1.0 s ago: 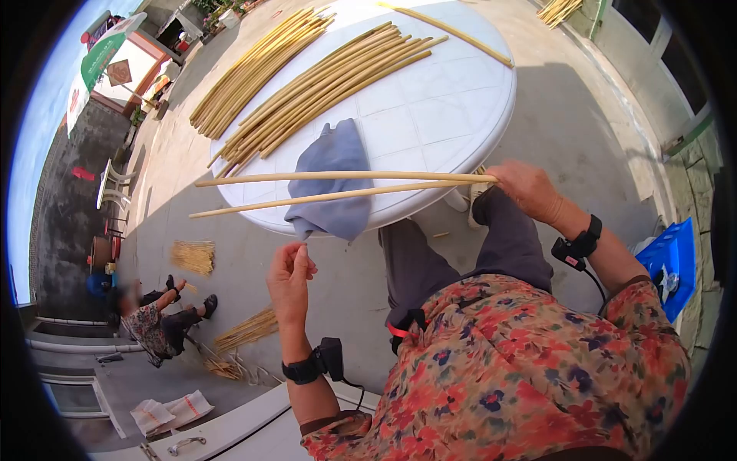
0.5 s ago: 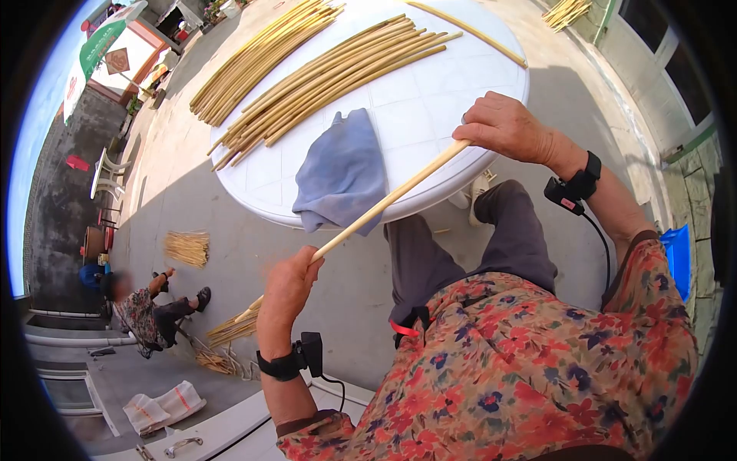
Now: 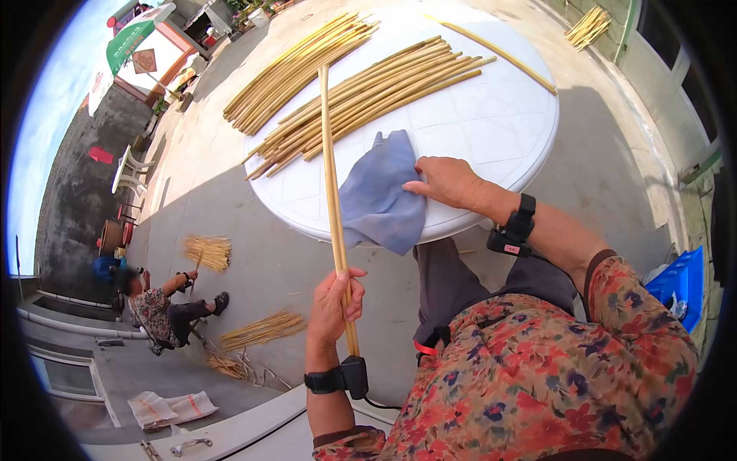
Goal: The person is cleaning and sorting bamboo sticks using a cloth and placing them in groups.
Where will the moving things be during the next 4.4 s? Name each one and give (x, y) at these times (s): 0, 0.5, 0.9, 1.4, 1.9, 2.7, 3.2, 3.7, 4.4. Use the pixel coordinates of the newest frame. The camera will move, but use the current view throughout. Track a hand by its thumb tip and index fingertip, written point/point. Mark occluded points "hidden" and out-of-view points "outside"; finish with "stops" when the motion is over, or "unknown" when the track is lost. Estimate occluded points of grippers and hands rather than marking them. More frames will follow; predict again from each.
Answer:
pair of bamboo sticks: (334, 207) (370, 171) (416, 146) (445, 146) (449, 187) (401, 183) (412, 181) (432, 171) (453, 201)
blue cloth: (382, 194) (409, 180) (419, 174) (422, 165) (460, 125) (464, 155) (457, 165) (433, 185) (483, 113)
left hand: (340, 268)/(360, 272) (372, 212)/(391, 218) (421, 192)/(427, 203) (446, 201)/(432, 195) (413, 274)/(407, 272) (396, 243)/(406, 237) (407, 226)/(420, 234) (431, 214)/(438, 228) (413, 285)/(411, 287)
right hand: (410, 185)/(423, 174) (420, 149)/(404, 149) (439, 165)/(427, 151) (440, 140)/(434, 140) (477, 97)/(470, 97) (485, 131)/(459, 134) (474, 142)/(448, 144) (445, 174)/(433, 166) (504, 87)/(495, 87)

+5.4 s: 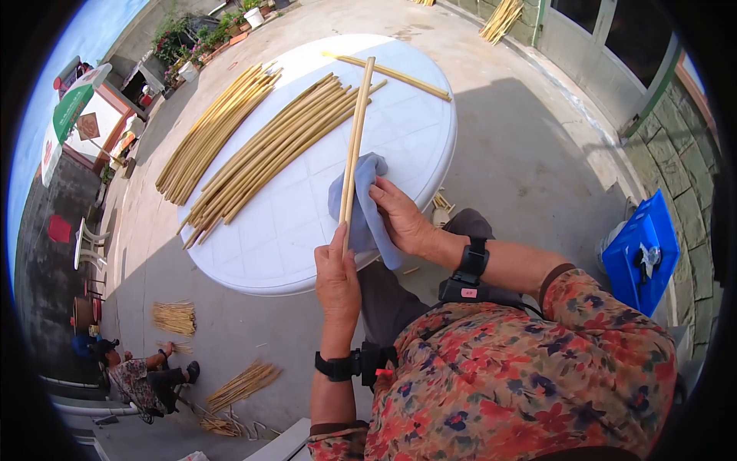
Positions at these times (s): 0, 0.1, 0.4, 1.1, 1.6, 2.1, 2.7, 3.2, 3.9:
pair of bamboo sticks: (348, 202) (350, 201) (356, 188) (348, 199) (357, 218) (299, 249) (350, 187) (350, 217) (228, 274)
blue cloth: (364, 205) (365, 205) (356, 205) (353, 213) (373, 154) (399, 124) (341, 219) (348, 182) (316, 179)
left hand: (347, 255)/(341, 223) (349, 255)/(343, 223) (354, 255)/(352, 227) (354, 245)/(348, 236) (357, 293)/(350, 282) (322, 329)/(325, 326) (359, 219)/(364, 218) (350, 284)/(360, 290) (278, 339)/(288, 339)
right hand: (371, 181)/(358, 175) (370, 182)/(358, 175) (357, 190)/(356, 173) (352, 200)/(352, 184) (383, 124)/(382, 122) (422, 93)/(408, 91) (351, 206)/(343, 196) (358, 139)/(353, 141) (302, 177)/(297, 149)

